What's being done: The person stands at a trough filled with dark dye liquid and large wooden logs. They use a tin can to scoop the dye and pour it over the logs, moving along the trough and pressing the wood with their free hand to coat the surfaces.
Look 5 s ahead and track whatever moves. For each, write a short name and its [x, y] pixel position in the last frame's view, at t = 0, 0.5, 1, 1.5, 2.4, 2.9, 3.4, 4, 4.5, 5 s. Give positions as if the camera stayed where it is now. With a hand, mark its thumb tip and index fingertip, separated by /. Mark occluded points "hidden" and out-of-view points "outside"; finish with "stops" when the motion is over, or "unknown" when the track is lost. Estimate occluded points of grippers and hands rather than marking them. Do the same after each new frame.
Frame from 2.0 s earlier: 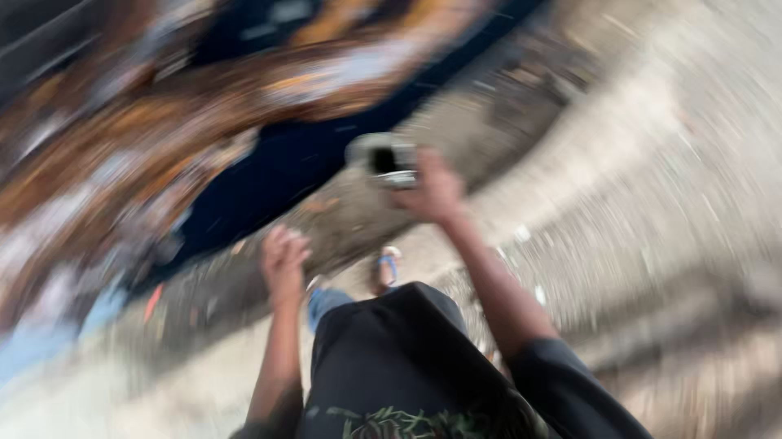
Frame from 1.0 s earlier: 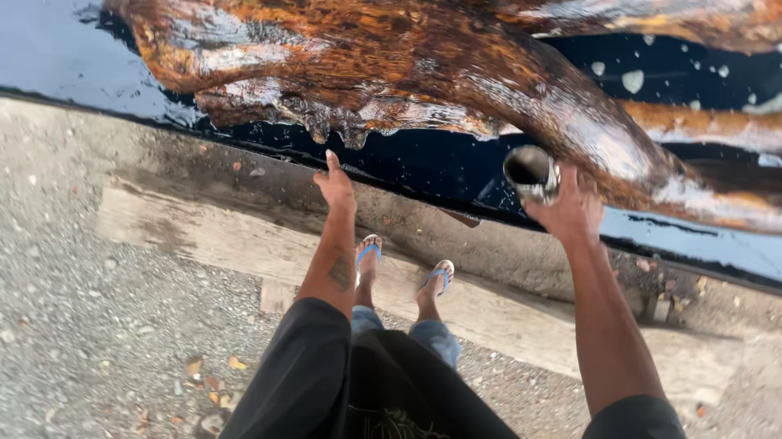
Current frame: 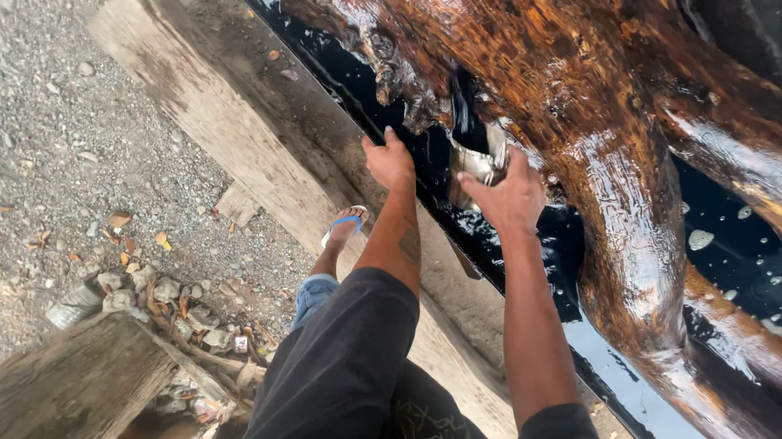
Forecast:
dented metal tin can: [478, 165] [515, 241] [464, 149] [522, 241] [605, 226] [625, 212] [545, 260] [532, 240] [570, 192] [612, 238]
left hand: [385, 109]/[360, 117] [383, 112]/[364, 116] [379, 113]/[358, 112] [379, 115]/[358, 112] [390, 116]/[369, 117] [391, 118]/[371, 117] [390, 122]/[368, 121] [395, 125]/[368, 124] [394, 131]/[373, 127] [392, 130]/[375, 131]
right hand: [460, 176]/[511, 144] [502, 255]/[549, 228] [455, 168]/[494, 120] [506, 260]/[548, 229] [598, 241]/[661, 220] [622, 221]/[688, 199] [528, 277]/[572, 251] [511, 255]/[560, 232] [586, 214]/[594, 202] [632, 269]/[606, 244]

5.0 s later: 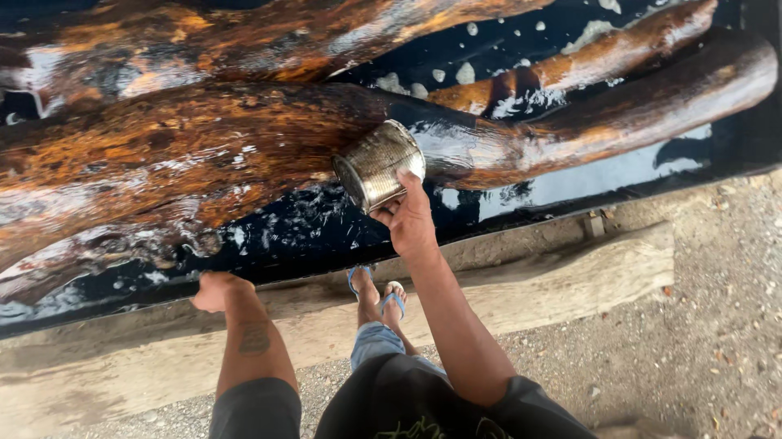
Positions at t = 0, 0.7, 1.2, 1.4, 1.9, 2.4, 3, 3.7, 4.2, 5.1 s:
dented metal tin can: [379, 166] [384, 211] [362, 213] [341, 211] [144, 178] [108, 152] [266, 220] [339, 221] [322, 227] [415, 35]
left hand: [198, 277]/[196, 287] [207, 266]/[214, 269] [187, 269]/[184, 280] [181, 270]/[174, 293] [171, 273]/[171, 282] [169, 277]/[165, 289] [164, 285]/[158, 295] [161, 290]/[152, 296] [172, 276]/[165, 285] [185, 261]/[180, 284]
right hand: [406, 170]/[388, 169] [393, 238]/[402, 189] [368, 233]/[359, 189] [352, 234]/[346, 185] [143, 192]/[110, 126] [144, 175]/[80, 99] [265, 232]/[255, 187] [354, 243]/[335, 199] [327, 244]/[301, 200] [426, 61]/outside

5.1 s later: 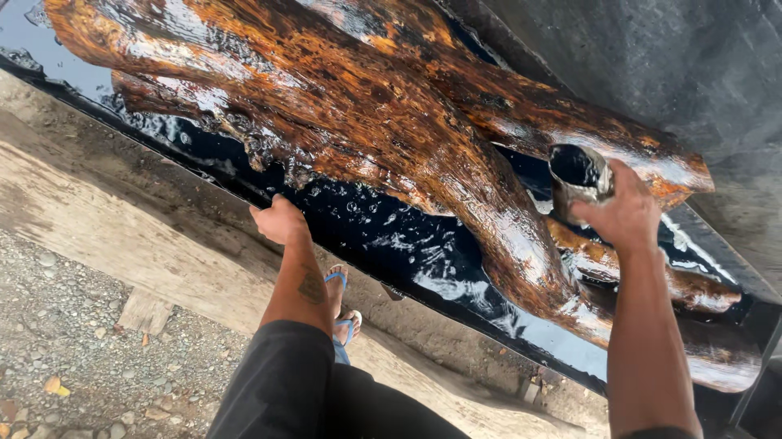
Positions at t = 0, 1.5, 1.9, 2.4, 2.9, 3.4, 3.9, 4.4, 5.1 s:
dented metal tin can: [579, 180] [441, 265] [406, 253] [337, 194] [414, 232] [385, 248] [349, 206] [421, 260] [361, 217]
left hand: [271, 187]/[245, 198] [269, 188]/[246, 191] [265, 189]/[241, 194] [254, 189]/[237, 195] [260, 197]/[244, 200] stops
right hand: [573, 203]/[610, 154] [438, 289]/[456, 244] [401, 273]/[414, 226] [326, 213]/[350, 158] [418, 263]/[432, 222] [381, 270]/[391, 221] [342, 208]/[372, 172] [422, 248]/[443, 237] [352, 239]/[373, 188]

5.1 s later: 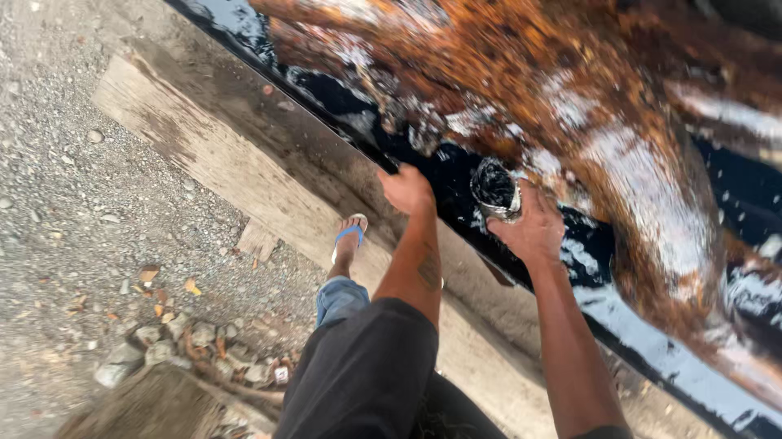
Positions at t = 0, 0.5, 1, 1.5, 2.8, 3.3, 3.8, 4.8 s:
dented metal tin can: [496, 193] [451, 135] [512, 233] [527, 220] [564, 183] [584, 134] [666, 258] [495, 205]
left hand: [396, 151]/[370, 152] [420, 153]/[379, 152] [481, 270]/[496, 205] [514, 247]/[541, 183] [535, 204]/[573, 145] [544, 162]/[599, 91] [629, 269]/[703, 231] [478, 214]/[523, 183]
right hand: [481, 215]/[518, 162] [436, 149]/[488, 88] [479, 234]/[543, 239] [552, 280]/[570, 280] [614, 327]/[592, 330] [617, 327]/[595, 327] [628, 340]/[602, 338] [626, 339]/[603, 345]

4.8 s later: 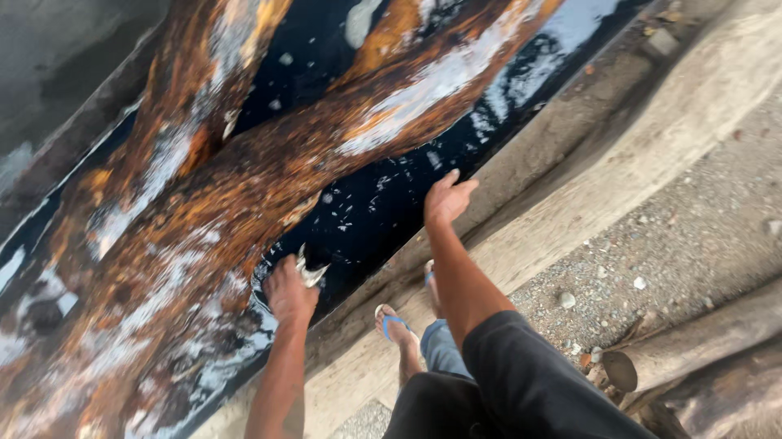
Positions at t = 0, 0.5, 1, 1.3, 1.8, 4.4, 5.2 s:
dented metal tin can: [310, 267] [318, 254] [99, 207] [71, 164] [134, 110] [298, 318] [565, 198]
left hand: [319, 281]/[291, 243] [334, 270]/[291, 242] [144, 239]/[33, 209] [105, 200]/[5, 158] [148, 150]/[79, 91] [317, 326]/[277, 322] [587, 216]/[531, 187]
right hand: [461, 155]/[473, 170] [454, 154]/[475, 166] [450, 156]/[464, 169] [449, 159]/[462, 172] [449, 161]/[463, 174] [580, 304]/[579, 321] [706, 226]/[704, 203]

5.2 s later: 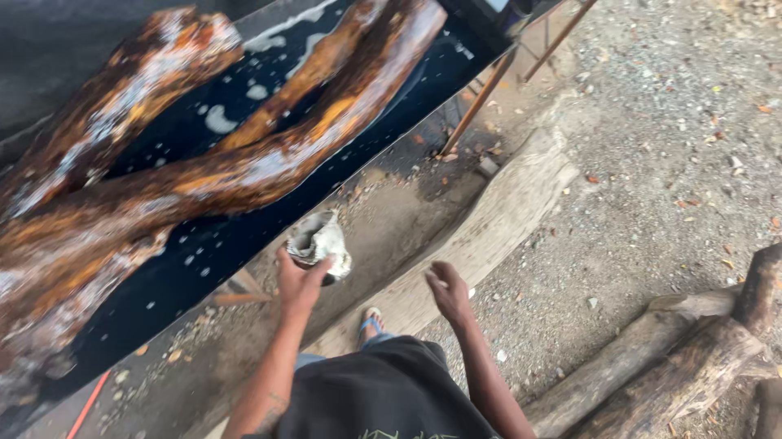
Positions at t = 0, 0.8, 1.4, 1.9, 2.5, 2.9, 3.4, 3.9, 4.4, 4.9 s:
dented metal tin can: [319, 245] [501, 146] [549, 98] [473, 48] [442, 82] [459, 65] [461, 25] [456, 17] [466, 55] [435, 92]
left hand: [331, 257]/[298, 238] [494, 162]/[478, 151] [515, 113]/[497, 112] [357, 151]/[362, 176] [363, 166]/[373, 179] [364, 166]/[376, 179] [367, 167]/[378, 177] [367, 165]/[378, 175] stops
right hand: [425, 270]/[432, 258] [486, 173]/[504, 140] [568, 96]/[553, 88] [482, 59]/[478, 34] [455, 91]/[442, 65] [464, 74]/[463, 52] [460, 26]/[464, 10] [454, 8]/[459, 5] [473, 61]/[465, 39] [449, 99]/[432, 79]

